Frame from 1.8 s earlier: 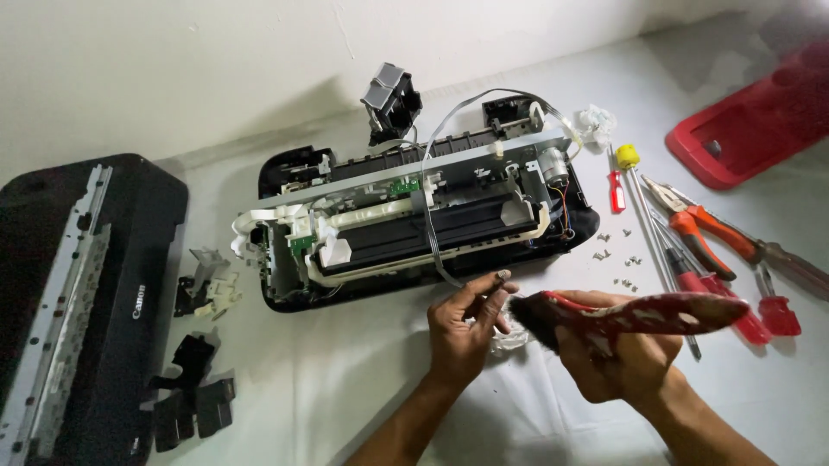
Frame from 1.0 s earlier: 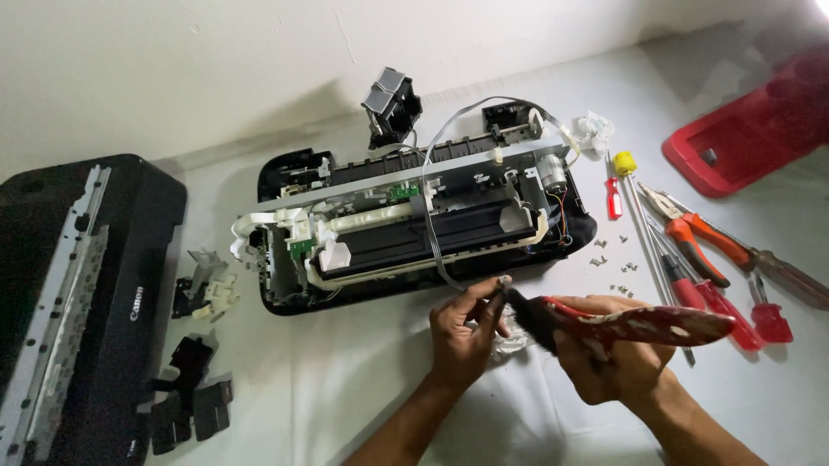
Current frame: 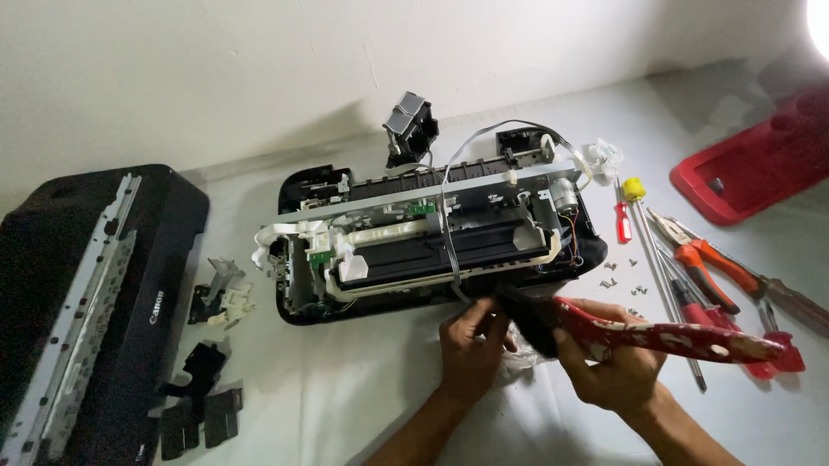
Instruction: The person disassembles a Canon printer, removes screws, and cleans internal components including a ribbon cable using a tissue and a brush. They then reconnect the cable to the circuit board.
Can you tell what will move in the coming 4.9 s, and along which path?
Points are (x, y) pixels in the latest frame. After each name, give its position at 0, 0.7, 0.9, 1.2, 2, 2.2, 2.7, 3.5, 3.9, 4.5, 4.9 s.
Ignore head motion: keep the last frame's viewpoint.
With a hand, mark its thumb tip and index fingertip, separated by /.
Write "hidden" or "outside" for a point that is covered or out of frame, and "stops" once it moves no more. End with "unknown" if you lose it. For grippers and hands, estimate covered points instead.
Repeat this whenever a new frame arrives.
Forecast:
red-handled paintbrush: (609, 330) (625, 328) (619, 326) (628, 320) (626, 327) (599, 334) (601, 339) (607, 319) (647, 296) (661, 284) (633, 319)
gray ribbon cable: (447, 171) (440, 176) (442, 176) (442, 173) (445, 168) (443, 173) (443, 173) (444, 175) (438, 178) (484, 164) (465, 181)
right hand: (561, 331)/(571, 302) (567, 320)/(584, 294) (565, 322)/(577, 297) (584, 315)/(611, 288) (583, 328)/(589, 303) (557, 329)/(569, 298) (561, 334)/(569, 305) (560, 324)/(564, 303) (604, 299)/(626, 273) (626, 299)/(623, 283) (610, 347)/(597, 335)

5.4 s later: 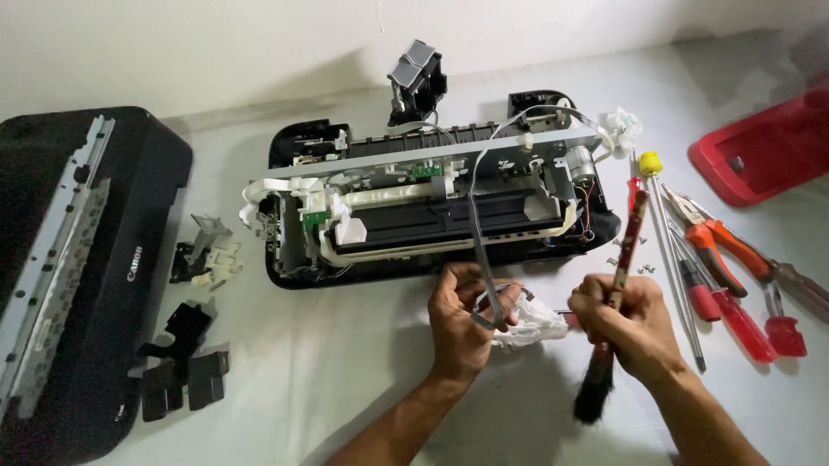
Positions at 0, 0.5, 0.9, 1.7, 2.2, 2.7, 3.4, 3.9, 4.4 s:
red-handled paintbrush: (614, 306) (578, 312) (581, 321) (621, 300) (660, 273) (622, 314) (632, 327) (641, 328) (657, 336)
gray ribbon cable: (475, 162) (473, 169) (439, 169) (429, 168) (435, 176) (431, 166) (432, 164) stops
left hand: (519, 291)/(490, 280) (526, 292)/(514, 293) (522, 292)/(518, 288) (515, 296)/(508, 299) (514, 289)/(523, 300) (504, 289)/(517, 295) (493, 286)/(518, 299) (494, 288)/(519, 307) (488, 289)/(513, 301)
right hand: (573, 306)/(604, 330) (539, 300)/(542, 303) (542, 301)/(547, 306) (624, 283)/(604, 270) (666, 275)/(688, 254) (599, 299)/(593, 305) (622, 313)/(630, 339) (631, 326)/(639, 322) (639, 319)/(653, 319)

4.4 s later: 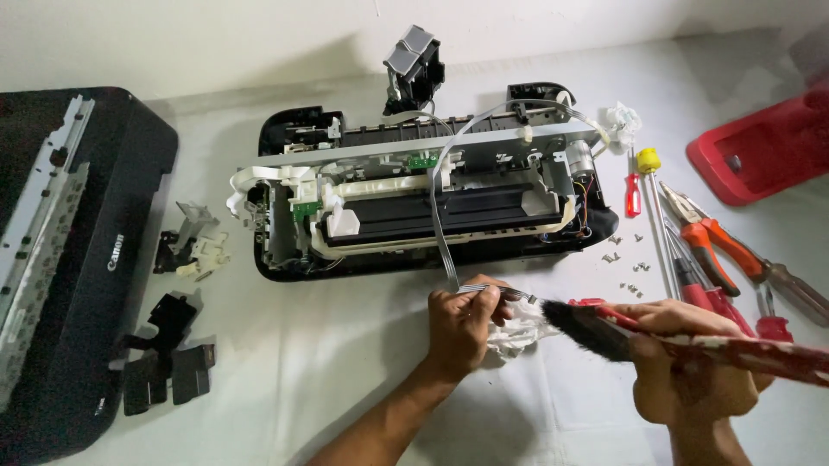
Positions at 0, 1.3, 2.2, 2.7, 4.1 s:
red-handled paintbrush: (661, 339) (636, 313) (629, 309) (591, 295) (536, 367)
gray ribbon cable: (440, 158) (449, 160) (452, 161) (451, 162) (474, 156)
left hand: (488, 287)/(513, 299) (497, 291)/(512, 309) (491, 287)/(513, 290) (475, 274)/(493, 260) (486, 294)/(505, 289)
right hand: (642, 321)/(656, 321) (615, 294)/(623, 293) (612, 298)/(624, 288) (569, 293)/(575, 275) (544, 321)/(554, 318)

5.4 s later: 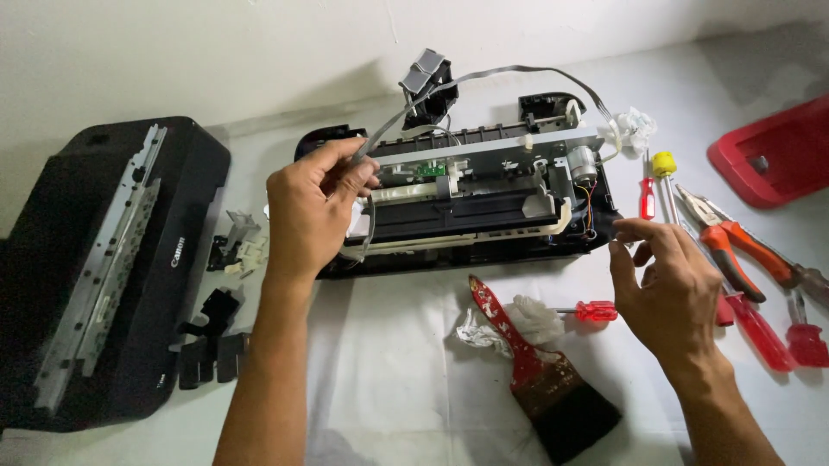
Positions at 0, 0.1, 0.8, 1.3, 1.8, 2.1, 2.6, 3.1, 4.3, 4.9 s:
gray ribbon cable: (412, 104) (424, 113) (646, 270) (635, 280) (548, 271) (524, 268) (499, 270) (499, 274) (445, 284) (445, 284)
left hand: (372, 168)/(369, 141) (381, 173)/(385, 157) (510, 380)/(526, 376) (480, 361)/(496, 355) (393, 297)/(402, 288) (379, 291)/(395, 276) (380, 297)/(394, 288) (392, 303)/(402, 287) (318, 209)/(311, 193) (341, 215)/(340, 194)
right hand: (616, 241)/(618, 229) (622, 238)/(624, 227) (732, 229)/(671, 239) (643, 255)/(633, 262) (581, 262)/(575, 264) (580, 259)/(575, 258) (577, 262)/(582, 257) (599, 254)/(604, 249) (604, 260)/(608, 259) (439, 234)/(439, 214)

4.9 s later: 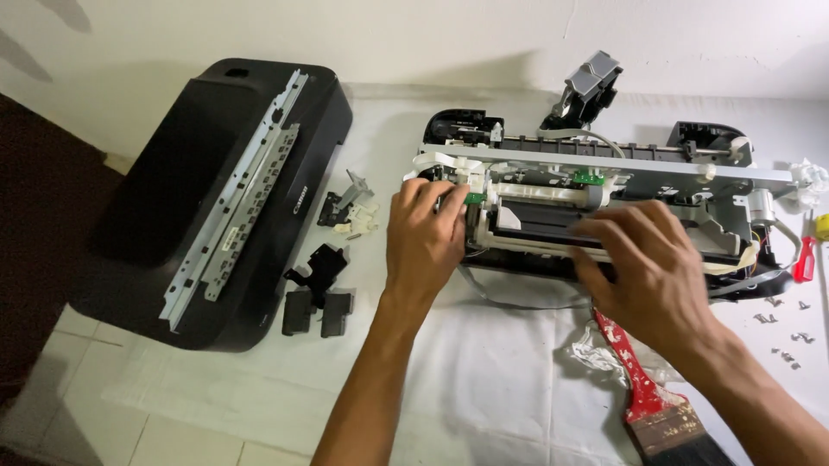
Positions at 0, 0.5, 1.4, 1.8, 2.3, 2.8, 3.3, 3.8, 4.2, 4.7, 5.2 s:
gray ribbon cable: (563, 306) (563, 306) (582, 295) stops
left hand: (457, 206)/(464, 185) (451, 211)/(449, 209) (438, 231)/(438, 226) (434, 232)/(435, 231) (440, 231)/(435, 228) (440, 231)/(437, 230) (436, 233)/(436, 234) (430, 234)/(433, 240) (437, 232)/(432, 230) (425, 228)/(427, 231) (432, 238)/(432, 233)
right hand: (566, 250)/(575, 230) (559, 237)/(557, 222) (461, 235)/(459, 229) (459, 234)/(463, 235) (460, 242)/(461, 238) (458, 234)/(451, 238) (452, 239)/(449, 239) (449, 243)/(441, 245) (453, 241)/(449, 241) (457, 242)/(445, 244) (454, 240)/(442, 244)

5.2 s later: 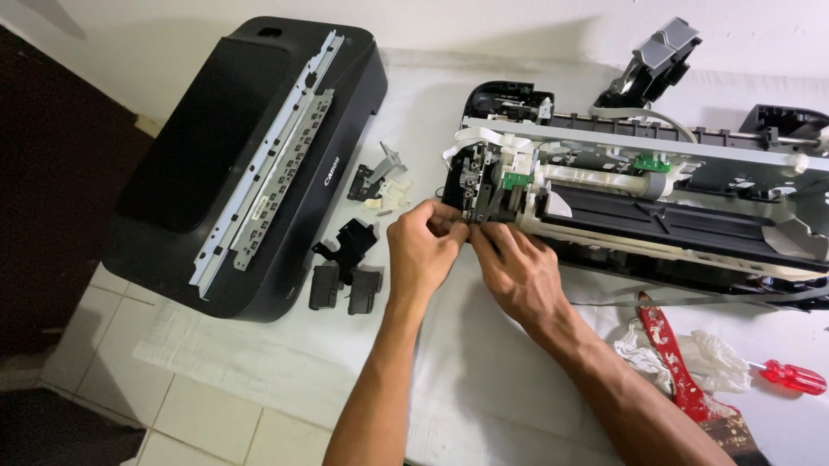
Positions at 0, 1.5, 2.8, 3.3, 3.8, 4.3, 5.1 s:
gray ribbon cable: (615, 304) (629, 300) (664, 305) (604, 318) stops
left hand: (461, 228)/(460, 222) (447, 225)/(458, 209) (500, 257)/(506, 238) (488, 218)/(471, 202) (494, 212)/(488, 201) (500, 203)/(495, 203) (507, 199)/(491, 199)
right hand: (485, 232)/(472, 235) (490, 232)/(475, 232) (520, 198)/(513, 199) (571, 184)/(567, 173) (559, 206)/(547, 190) (555, 206)/(543, 190) (556, 209)/(535, 191)

